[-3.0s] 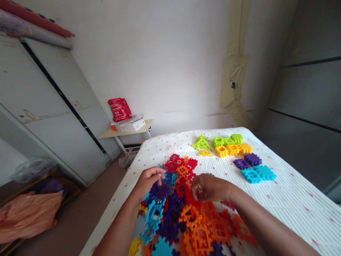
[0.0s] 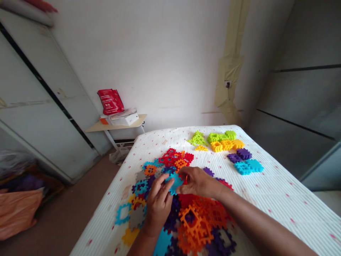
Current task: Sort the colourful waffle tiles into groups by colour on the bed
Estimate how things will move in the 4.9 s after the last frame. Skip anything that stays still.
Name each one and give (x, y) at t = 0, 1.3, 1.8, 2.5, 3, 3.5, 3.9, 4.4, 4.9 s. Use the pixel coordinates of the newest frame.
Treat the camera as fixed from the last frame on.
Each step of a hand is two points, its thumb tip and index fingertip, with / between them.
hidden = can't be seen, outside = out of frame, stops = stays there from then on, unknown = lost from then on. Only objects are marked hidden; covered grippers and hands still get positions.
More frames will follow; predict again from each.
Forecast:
light blue solid waffle tile: (174, 182) (185, 168) (259, 160) (254, 162) stops
light blue window waffle tile: hidden (165, 187) (169, 180) (173, 182) (178, 187) (184, 194) (188, 193) (245, 164) (244, 166)
left hand: (167, 190)/(176, 181) (163, 182)/(165, 172) (167, 186)/(164, 174) (173, 189)/(168, 176) (173, 186)/(172, 181) (179, 192)/(177, 189) (182, 193)/(181, 190) stops
right hand: (179, 191)/(179, 180) (186, 182)/(186, 164) (259, 165)/(264, 158) (255, 164)/(259, 160) (251, 158)/(255, 155) (186, 221)/(187, 189) (193, 208)/(189, 186) (243, 168)/(246, 163) (246, 171)/(249, 168)

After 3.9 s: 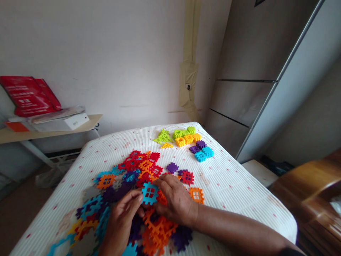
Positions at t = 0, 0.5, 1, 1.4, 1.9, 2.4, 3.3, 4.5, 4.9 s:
light blue window waffle tile: (150, 193) (201, 154) (200, 156) (197, 157) (201, 156) stops
purple solid waffle tile: (172, 168) (172, 168) (172, 168) (172, 168) (171, 167) (198, 143) (201, 144) stops
red window waffle tile: (187, 178) (187, 178) (187, 178) (187, 178) (187, 178) (187, 178) (187, 178) (195, 189) (196, 191)
right hand: (155, 207)/(151, 186) (200, 157)/(202, 153) (202, 159)/(204, 157) (194, 159)/(194, 155) (171, 173)/(175, 167) (197, 145)/(200, 144) (186, 164)/(184, 164) (186, 185)/(181, 177) (186, 178)/(184, 176)

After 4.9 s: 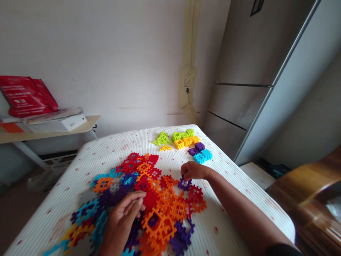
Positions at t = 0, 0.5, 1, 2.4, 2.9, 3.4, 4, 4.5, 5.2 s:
purple window waffle tile: (184, 184) (180, 169) (181, 165) (193, 151) stops
red solid waffle tile: (151, 200) (151, 200) (151, 200) (151, 200) (151, 200) (150, 197) (144, 194) (144, 196) (206, 160)
left hand: (143, 200)/(144, 197) (142, 199)/(144, 196) (143, 199)/(144, 197) (129, 200)/(132, 195) (135, 201)/(138, 198) (141, 203)/(144, 198) (134, 199)/(133, 198) (137, 201)/(133, 202) (135, 200)/(133, 197)
right hand: (185, 181)/(183, 179) (186, 165)/(183, 161) (184, 166)/(185, 163) (180, 176)/(177, 176) (160, 195)/(158, 192) (157, 195)/(152, 191) (155, 196)/(153, 200) (148, 207)/(149, 194) (207, 165)/(206, 161)

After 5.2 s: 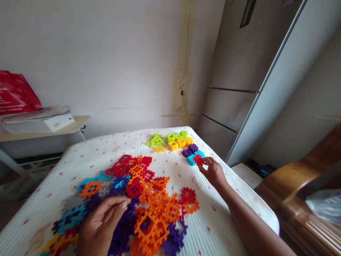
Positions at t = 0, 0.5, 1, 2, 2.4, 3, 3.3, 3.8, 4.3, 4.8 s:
red solid waffle tile: (199, 161) (205, 165) (204, 165) (204, 166) (204, 166) (204, 166) hidden hidden hidden hidden
red solid waffle tile: (147, 161) (147, 161) (147, 161) (149, 160) (140, 204) (143, 204) (190, 164) (206, 165) stops
left hand: (126, 203)/(124, 201) (127, 203)/(125, 201) (127, 202)/(126, 202) (124, 203)/(125, 203) (134, 204)/(135, 197) (136, 203)/(131, 191) (129, 201)/(125, 190) (129, 201)/(126, 192) (130, 202)/(127, 193) (130, 201)/(128, 194)
right hand: (200, 166)/(199, 162) (206, 168)/(208, 169) (204, 165)/(205, 163) (153, 160)/(149, 159) (144, 198)/(137, 196) (143, 219)/(144, 199) (190, 171)/(190, 163) (205, 166)/(209, 165) (205, 168)/(207, 166) (189, 207)/(184, 193)

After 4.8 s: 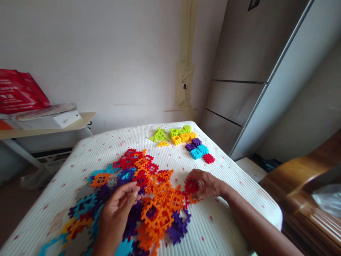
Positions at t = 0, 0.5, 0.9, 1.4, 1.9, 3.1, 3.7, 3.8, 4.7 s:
red window waffle tile: (191, 186) (198, 170) (203, 164) stops
red open-frame waffle tile: hidden hidden (184, 200) (184, 200) (184, 200) (191, 178) (191, 179) (191, 179) (193, 171)
right hand: (193, 198)/(187, 185) (196, 177)/(194, 168) (204, 169)/(203, 166) (203, 169)/(202, 169) (201, 167)/(199, 166) (194, 171)/(196, 176) (188, 182)/(194, 179) (189, 183)/(194, 179) (196, 174)/(193, 176)

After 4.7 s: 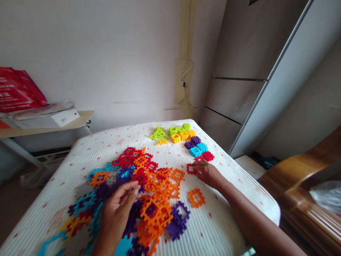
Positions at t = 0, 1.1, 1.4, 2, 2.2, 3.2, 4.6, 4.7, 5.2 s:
light blue cut-out waffle tile: hidden hidden hidden (120, 176) (120, 176) (119, 176) (138, 169) (152, 164) (180, 157)
left hand: (138, 188)/(137, 184) (119, 188)/(121, 184) (86, 192)/(88, 186) (104, 193)/(109, 183) (106, 194)/(112, 185) (108, 191)/(114, 186) (126, 189)/(115, 174) (125, 188)/(114, 174) (128, 188)/(117, 174)
right hand: (195, 171)/(192, 174) (192, 167)/(187, 168) (170, 169)/(166, 172) (128, 173)/(121, 175) (135, 175)/(136, 178) (126, 177)/(120, 178) (143, 176)/(143, 173) (157, 168)/(154, 168) (185, 158)/(181, 160)

